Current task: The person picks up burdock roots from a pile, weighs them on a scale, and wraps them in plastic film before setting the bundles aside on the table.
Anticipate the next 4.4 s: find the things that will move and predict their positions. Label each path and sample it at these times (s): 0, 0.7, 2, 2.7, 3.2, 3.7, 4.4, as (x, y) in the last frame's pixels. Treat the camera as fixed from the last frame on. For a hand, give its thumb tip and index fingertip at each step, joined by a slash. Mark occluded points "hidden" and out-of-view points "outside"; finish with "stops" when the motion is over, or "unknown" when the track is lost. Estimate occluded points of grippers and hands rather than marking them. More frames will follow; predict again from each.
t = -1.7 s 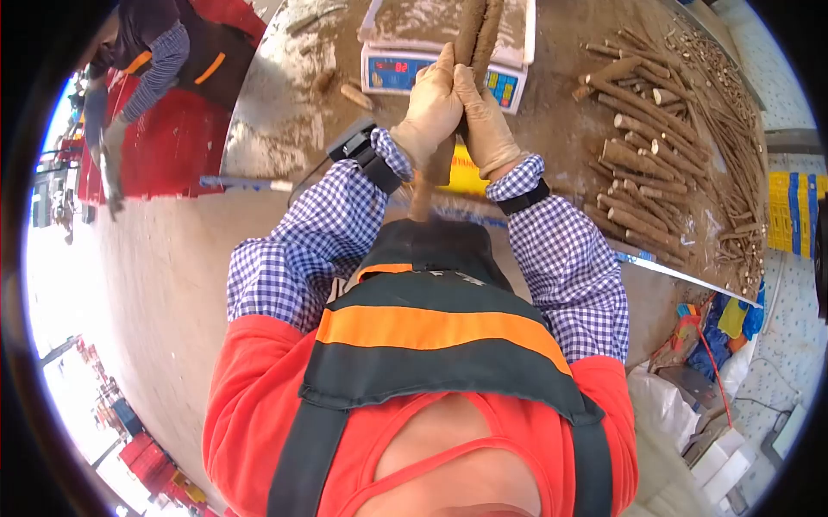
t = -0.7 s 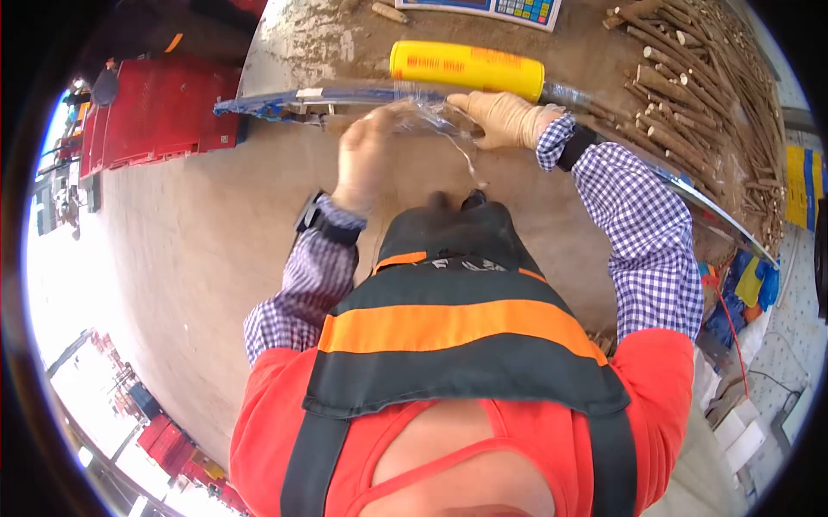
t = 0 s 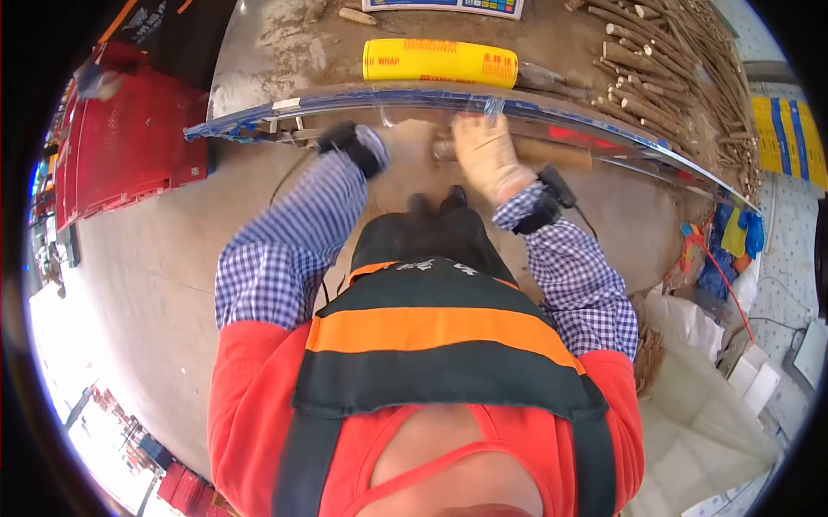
bundle of burdock roots: (498, 151) hidden (218, 192) (277, 63) (259, 70) stops
bundle of burdock roots: hidden hidden hidden (656, 96) (677, 112) (670, 119) outside
left hand: (435, 167)/(440, 141) (436, 170)/(435, 142) (248, 181)/(242, 174) (261, 76)/(265, 46) (650, 124)/(665, 95) (641, 104)/(646, 85) outside
right hand: (452, 172)/(460, 142) (443, 153)/(447, 123) (461, 63)/(451, 48) (620, 92)/(628, 85) (670, 122)/(690, 117) (677, 155)/(681, 149) outside

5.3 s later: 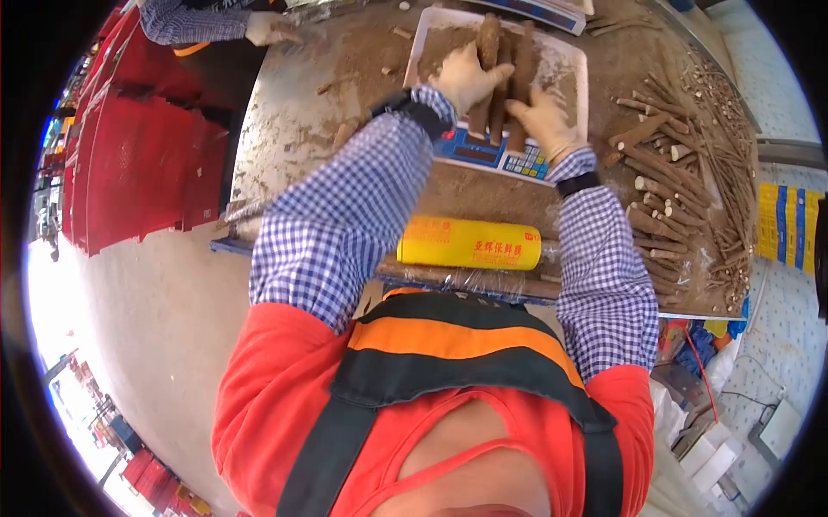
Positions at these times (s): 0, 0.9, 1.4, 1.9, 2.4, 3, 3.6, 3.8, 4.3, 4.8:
bundle of burdock roots: (502, 80) (570, 204) (581, 267) (452, 360) (454, 356) (451, 358) (447, 345) (443, 332) (475, 364) (298, 172)
left hand: (505, 67)/(474, 50) (561, 189)/(550, 163) (450, 255)/(432, 249) (450, 352)/(448, 330) (443, 349)/(443, 321) (444, 366)/(447, 336) (433, 347)/(447, 315) (455, 318)/(474, 297) (469, 361)/(485, 324) (265, 222)/(274, 177)
right hand: (511, 98)/(520, 90) (561, 189)/(542, 190) (558, 287)/(561, 252) (471, 354)/(462, 330) (462, 337)/(463, 323) (455, 348)/(461, 325) (464, 322)/(462, 311) (462, 326)/(461, 313) (480, 346)/(479, 331) (518, 298)/(524, 283)

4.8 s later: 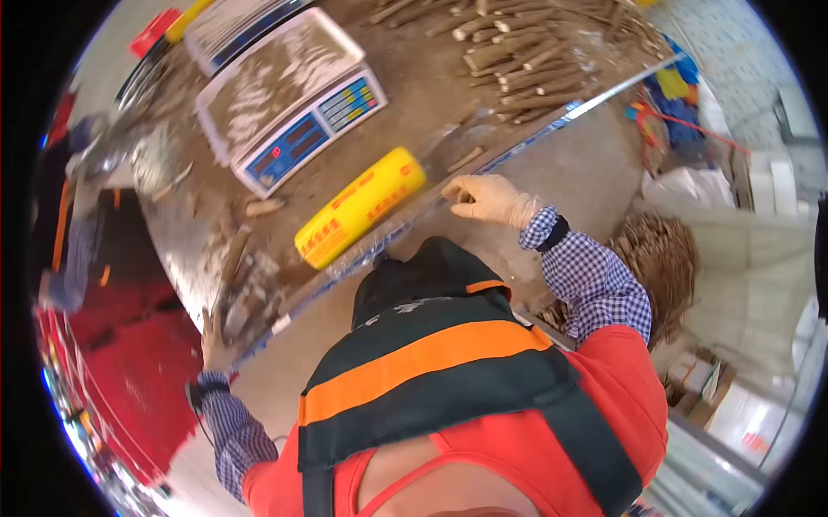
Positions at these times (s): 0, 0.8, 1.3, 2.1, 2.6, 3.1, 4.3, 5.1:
bundle of burdock roots: (226, 284) (316, 157) (316, 157) hidden hidden hidden hidden hidden
bundle of burdock roots: (533, 103) (572, 75) (581, 65) (321, 32) (242, 94) (253, 92) (258, 88) (250, 107)
left hand: (241, 344)/(214, 305) (548, 105)/(553, 70) (548, 98)/(539, 76) (280, 84)/(276, 39) (209, 105)/(187, 62) (211, 96)/(194, 78) (243, 61)/(210, 44) (245, 137)/(225, 90)
right hand: (461, 206)/(456, 190) (585, 80)/(570, 62) (606, 38)/(599, 32) outside outside (375, 15)/(359, 1) (419, 55)/(429, 35) (275, 78)/(243, 81)

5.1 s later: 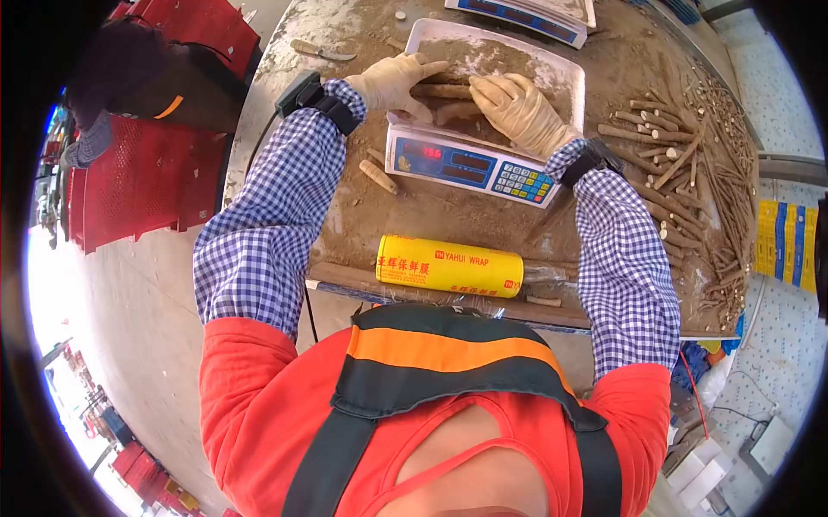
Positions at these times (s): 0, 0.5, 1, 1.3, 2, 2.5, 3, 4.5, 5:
bundle of burdock roots: (450, 101) (432, 86) (494, 112) (540, 237) (428, 364) (431, 361) (451, 345) (483, 378) (289, 186)
left hand: (423, 119)/(446, 60) (390, 90)/(374, 34) (404, 272)/(373, 280) (399, 256)/(376, 265) (439, 373)/(446, 360) (426, 389)/(422, 372) (436, 363)/(441, 342) (466, 381)/(489, 344) (270, 213)/(275, 167)
right hand: (492, 109)/(472, 86) (447, 123)/(455, 55) (497, 140)/(500, 91) (535, 247)/(548, 194) (445, 372)/(444, 361) (435, 360)/(439, 347) (451, 365)/(459, 345) (489, 386)/(496, 366) (551, 279)/(557, 271)

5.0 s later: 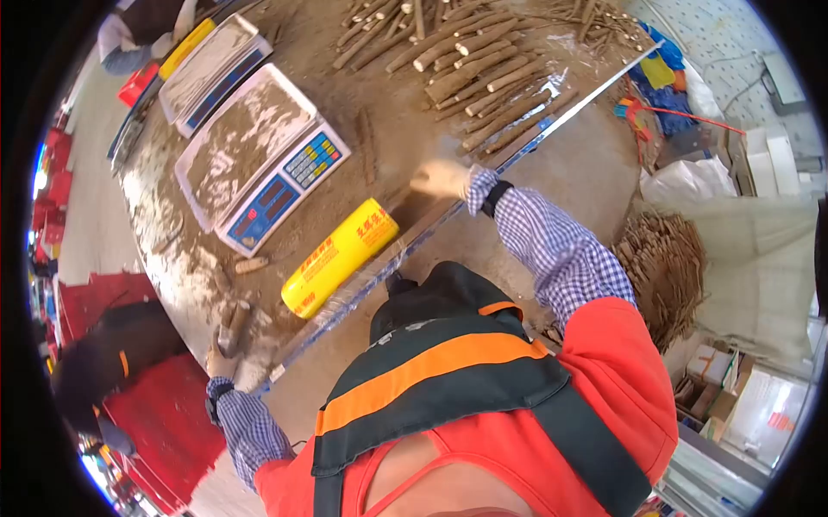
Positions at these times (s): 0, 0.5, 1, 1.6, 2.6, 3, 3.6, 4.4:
bundle of burdock roots: hidden (494, 75) (497, 78) (454, 47) (243, 147) (245, 139) (249, 128) (368, 177)
left hand: (239, 355)/(213, 327) (451, 111)/(429, 76) (483, 90)/(456, 75) (438, 75)/(431, 64) (170, 158)/(163, 161) (204, 146)/(192, 145) (235, 116)/(247, 122) (310, 287)/(288, 306)
right hand: (413, 184)/(420, 173) (543, 73)/(535, 57) (522, 83)/(516, 79) (486, 23)/(474, 18) (278, 87)/(274, 65) (266, 118)/(269, 98) (234, 128)/(258, 118) (389, 198)/(360, 192)

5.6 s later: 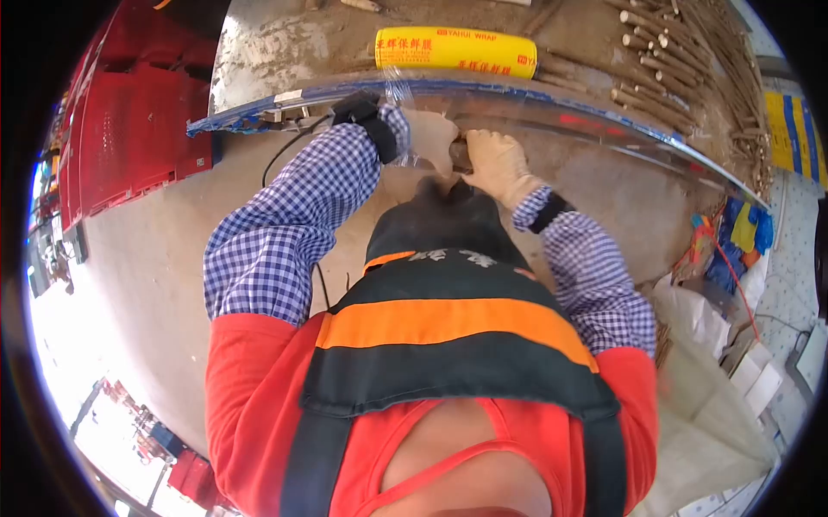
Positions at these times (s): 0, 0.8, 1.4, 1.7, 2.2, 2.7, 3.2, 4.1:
bundle of burdock roots: (461, 153) (470, 144) (470, 139) (479, 132) (446, 195) (273, 38) (270, 61) (270, 61)
left hand: (436, 176)/(441, 151) (462, 162)/(461, 126) (455, 168)/(467, 126) (458, 161)/(469, 112) (469, 133)/(487, 86) (273, 58)/(273, 30) (531, 32)/(552, 32) (703, 140)/(702, 138)
right hand: (468, 176)/(474, 132) (476, 176)/(476, 138) (477, 159)/(486, 121) (481, 130)/(480, 109) (480, 209)/(478, 186) (551, 23)/(549, 11) (705, 36)/(704, 23) (731, 115)/(725, 111)

